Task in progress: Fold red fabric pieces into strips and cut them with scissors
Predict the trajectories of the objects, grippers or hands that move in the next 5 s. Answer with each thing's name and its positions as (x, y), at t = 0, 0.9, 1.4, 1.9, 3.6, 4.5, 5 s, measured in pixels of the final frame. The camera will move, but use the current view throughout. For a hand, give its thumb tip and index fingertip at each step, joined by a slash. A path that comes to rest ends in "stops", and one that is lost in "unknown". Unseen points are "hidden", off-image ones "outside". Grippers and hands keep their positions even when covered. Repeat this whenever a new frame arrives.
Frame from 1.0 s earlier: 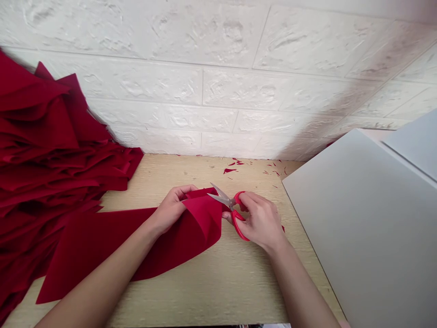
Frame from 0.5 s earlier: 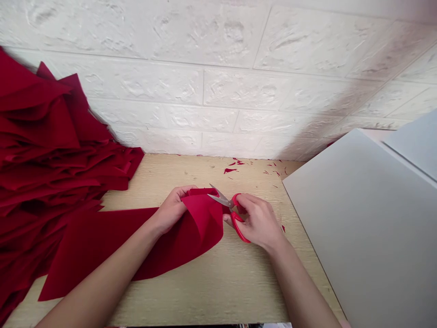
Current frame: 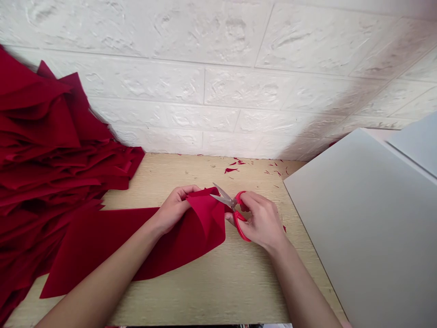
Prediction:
red-handled scissors: (234, 206) (232, 207) (230, 212) (231, 212) (232, 217) (244, 199) (239, 199)
right hand: (230, 209)/(243, 214) (227, 212)/(242, 215) (226, 217)/(238, 218) (226, 217)/(237, 216) (225, 225)/(239, 222) (218, 209)/(231, 208) (218, 208)/(229, 207)

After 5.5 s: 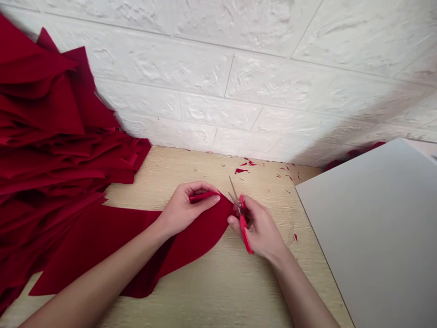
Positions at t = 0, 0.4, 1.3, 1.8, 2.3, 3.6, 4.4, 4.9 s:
right hand: (225, 217)/(243, 218) (224, 221)/(243, 224) (220, 221)/(242, 225) (221, 219)/(243, 225) (222, 218)/(240, 222) (222, 216)/(233, 218) (220, 213)/(235, 221) (223, 213)/(241, 223)

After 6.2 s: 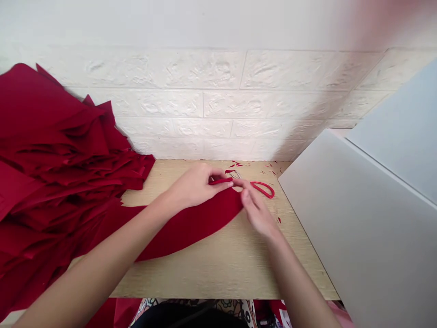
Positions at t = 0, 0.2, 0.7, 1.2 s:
red fabric piece: (179, 228) (183, 223) (199, 209) (160, 204)
left hand: (231, 182)/(227, 188) (226, 187)/(224, 178) (147, 217)/(138, 219) (103, 183)/(100, 190)
right hand: (234, 190)/(228, 185) (228, 194)/(227, 202) (240, 187)/(244, 195) (219, 196)/(231, 206)

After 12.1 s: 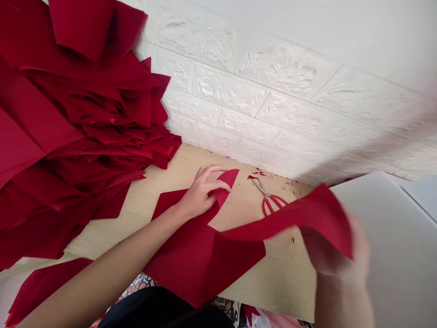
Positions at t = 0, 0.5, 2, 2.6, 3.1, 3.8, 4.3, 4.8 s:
red fabric piece: (215, 241) (206, 234) (213, 181) (223, 192) (211, 187) (208, 173) (222, 195) (223, 197)
left hand: (215, 188)/(230, 191) (230, 200)/(231, 177) (161, 174)/(164, 160) (159, 170)/(161, 160) (164, 174)/(168, 165) (157, 169)/(163, 162) (187, 180)/(182, 157) (191, 167)/(188, 155)

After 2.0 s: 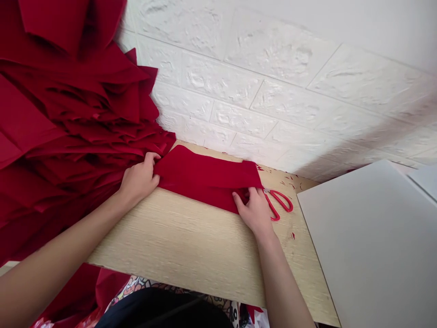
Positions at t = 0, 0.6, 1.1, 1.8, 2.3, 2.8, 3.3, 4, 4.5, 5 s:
red fabric piece: (208, 178) (219, 188) (206, 183) (201, 169) (217, 192) (218, 193) (219, 200) (222, 184) (215, 178) (220, 177)
left hand: (154, 173)/(157, 158) (151, 168)/(154, 157) (157, 171)/(160, 162) (149, 167)/(155, 159) (180, 177)/(175, 154) (185, 164)/(182, 152) (174, 159)/(175, 155) (186, 166)/(196, 170) (229, 273)/(244, 232) unknown
right hand: (234, 193)/(238, 192) (268, 231)/(277, 258) (207, 196)/(210, 196) (235, 175)/(236, 178) (229, 206)/(233, 212) (221, 216)/(221, 207) (266, 249)/(259, 227) (243, 229)/(243, 218) (248, 227)/(246, 217) (234, 189)/(240, 176)

